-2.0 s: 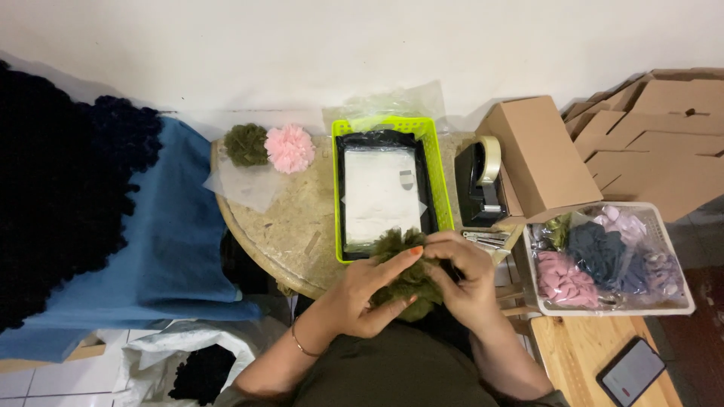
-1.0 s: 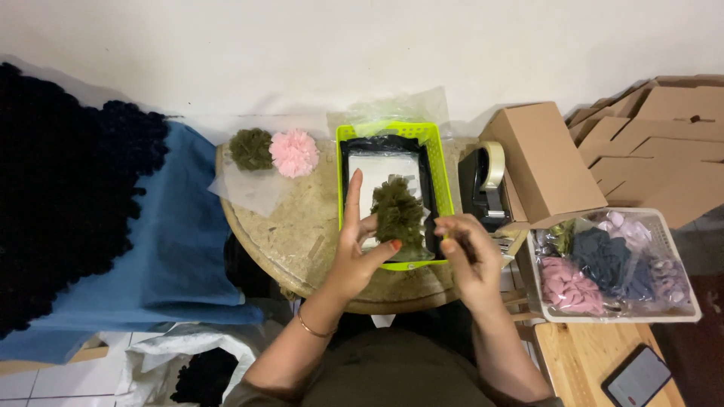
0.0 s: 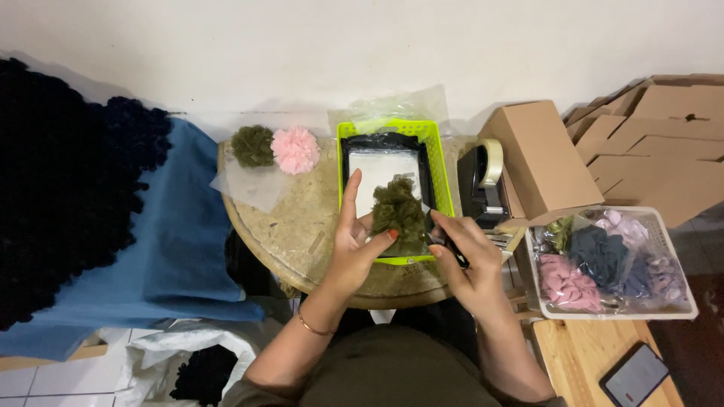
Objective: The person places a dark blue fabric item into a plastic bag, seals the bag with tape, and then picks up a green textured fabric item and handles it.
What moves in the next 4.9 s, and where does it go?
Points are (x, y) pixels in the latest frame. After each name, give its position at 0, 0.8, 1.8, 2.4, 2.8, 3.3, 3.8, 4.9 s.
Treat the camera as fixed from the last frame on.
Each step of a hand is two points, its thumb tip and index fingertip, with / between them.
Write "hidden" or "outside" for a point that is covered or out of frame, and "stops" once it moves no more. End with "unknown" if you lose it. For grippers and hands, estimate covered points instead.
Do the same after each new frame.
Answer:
olive green ruffled scrunchie: (399, 217) (400, 216) (404, 222) (394, 219) (402, 222) (407, 226) (405, 229) (409, 245)
small black thread snips: (446, 241) (439, 235) (441, 239) (428, 240) (430, 238) (436, 255) (451, 254) (469, 252)
left hand: (399, 231)/(354, 165) (403, 243)/(363, 176) (407, 245)/(370, 178) (405, 247)/(383, 182) (409, 252)/(389, 182) (408, 255)/(373, 175) (421, 265)/(385, 193) (409, 273)/(362, 193)
right hand: (434, 243)/(433, 213) (431, 229)/(424, 206) (435, 235)/(426, 209) (423, 246)/(421, 223) (430, 239)/(424, 226) (428, 260)/(424, 241) (423, 242)/(432, 224) (434, 242)/(450, 223)

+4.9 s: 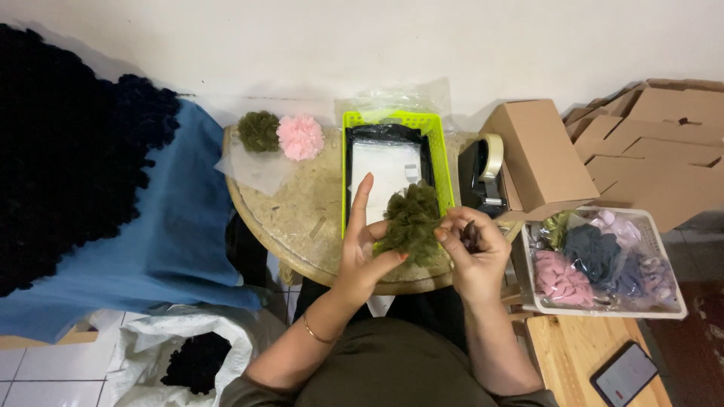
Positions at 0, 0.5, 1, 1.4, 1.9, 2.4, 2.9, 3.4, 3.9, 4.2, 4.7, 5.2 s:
olive green ruffled scrunchie: (412, 224) (402, 216) (404, 221) (397, 222) (406, 230) (407, 232) (407, 225) (410, 226) (412, 227) (416, 227) stops
small black thread snips: (468, 237) (458, 248) (451, 244) (458, 231) (443, 239) (440, 240) (458, 248) (458, 259) (454, 269) (464, 264) (439, 269) (452, 271)
left hand: (411, 251)/(368, 172) (408, 237)/(371, 177) (394, 231)/(363, 176) (393, 235)/(359, 174) (399, 237)/(379, 170) (401, 239)/(379, 171) (402, 243)/(373, 172) (406, 253)/(379, 186) (405, 255)/(388, 194) (406, 261)/(407, 205) (408, 257)/(384, 186) (417, 252)/(394, 194)
right hand: (434, 227)/(450, 209) (424, 240)/(433, 223) (422, 228)/(423, 228) (455, 230)/(446, 205) (439, 242)/(430, 218) (439, 239)/(426, 224) (445, 248)/(439, 229) (440, 263)/(435, 242) (437, 280)/(431, 255) (439, 260)/(442, 244) (419, 261)/(418, 258) (430, 262)/(432, 252)

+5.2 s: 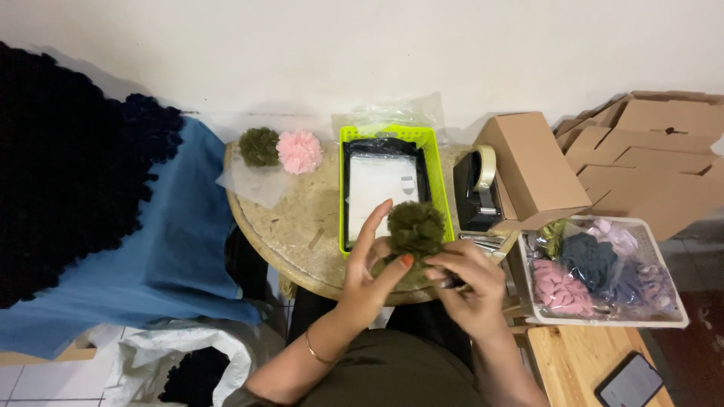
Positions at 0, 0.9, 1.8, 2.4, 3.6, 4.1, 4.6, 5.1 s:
small black thread snips: (449, 279) (458, 259) (450, 253) (452, 278) (452, 260) (450, 267) (478, 250) (465, 247)
left hand: (413, 260)/(390, 203) (417, 265)/(400, 207) (417, 266)/(399, 214) (408, 263)/(386, 206) (401, 266)/(401, 211) (399, 273)/(386, 209) (402, 268)/(386, 199) (398, 278)/(390, 209)
right hand: (427, 270)/(429, 261) (459, 258)/(448, 239) (450, 254)/(442, 237) (426, 261)/(428, 258) (427, 238)/(430, 238) (427, 249)/(428, 252) (481, 255)/(467, 226) (459, 247)/(456, 219)

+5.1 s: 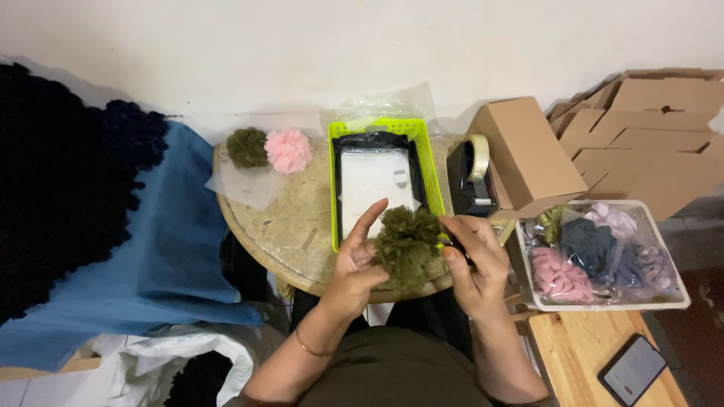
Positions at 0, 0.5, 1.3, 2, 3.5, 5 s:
small black thread snips: (456, 243) (458, 241) (439, 272) (452, 270) (421, 257) (422, 256)
left hand: (391, 276)/(379, 206) (397, 281)/(385, 210) (398, 260)/(378, 207) (404, 270)/(391, 212) (406, 268)/(397, 208) (408, 269)/(402, 210)
right hand: (450, 243)/(445, 215) (454, 239)/(446, 222) (411, 261)/(412, 264) (424, 265)/(432, 256) (420, 259)/(416, 242) (421, 260)/(416, 243)

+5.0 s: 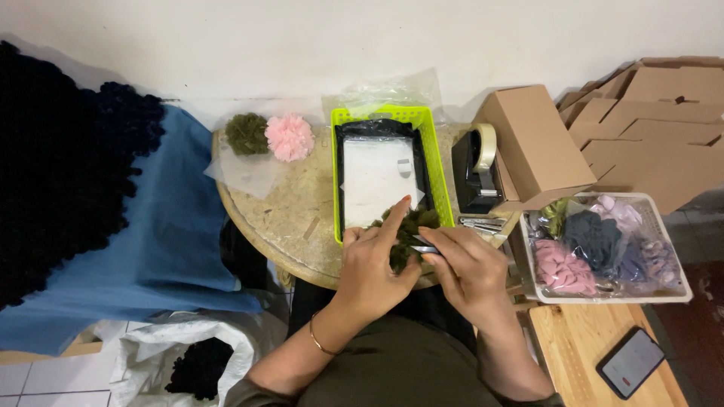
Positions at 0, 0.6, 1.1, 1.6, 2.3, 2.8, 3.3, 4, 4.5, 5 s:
olive green ruffled scrunchie: (409, 232) (411, 238) (411, 246) (415, 252) (416, 253) (413, 250) (421, 247) (419, 247) (417, 243) (413, 234)
small black thread snips: (428, 248) (461, 260) (475, 254) (456, 250) (457, 252) (461, 256) (469, 265) (481, 255) (477, 269) (476, 248)
left hand: (412, 260)/(407, 199) (409, 259)/(397, 193) (396, 264)/(389, 200) (403, 271)/(402, 200) (403, 276)/(404, 202) (402, 278)/(397, 208) (418, 277)/(407, 205) (419, 251)/(402, 202) (425, 268)/(404, 203) (417, 250)/(398, 200)
right hand: (427, 251)/(422, 233) (447, 263)/(445, 243) (470, 255)/(467, 236) (452, 250)/(443, 232) (453, 251)/(446, 241) (459, 258)/(455, 249) (434, 255)/(449, 254) (472, 259)/(468, 231) (439, 251)/(445, 252) (478, 261)/(469, 229)

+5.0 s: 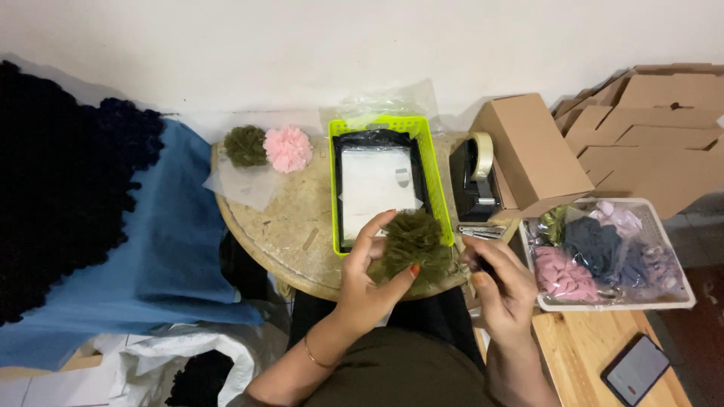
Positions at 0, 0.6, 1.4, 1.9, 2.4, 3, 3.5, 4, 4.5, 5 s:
olive green ruffled scrunchie: (412, 248) (413, 258) (413, 252) (408, 247) (396, 238) stops
small black thread snips: (475, 260) (456, 263) (458, 265) (440, 270) (422, 266) (427, 264) (425, 262) (427, 260) (417, 272) (417, 268)
left hand: (415, 263)/(396, 213) (421, 277)/(406, 216) (414, 276)/(402, 219) (414, 268)/(409, 223) (413, 261)/(413, 221) (409, 267)/(420, 222) (409, 260)/(426, 227) (417, 261)/(426, 226) (408, 259)/(418, 219) (415, 266)/(419, 222)
right hand: (477, 273)/(468, 241) (458, 266)/(449, 246) (450, 264)/(449, 244) (442, 281)/(446, 250) (426, 276)/(426, 251) (425, 270)/(427, 249) (429, 264)/(426, 251) (426, 265)/(426, 252) (415, 279)/(420, 260) (420, 270)/(419, 257)

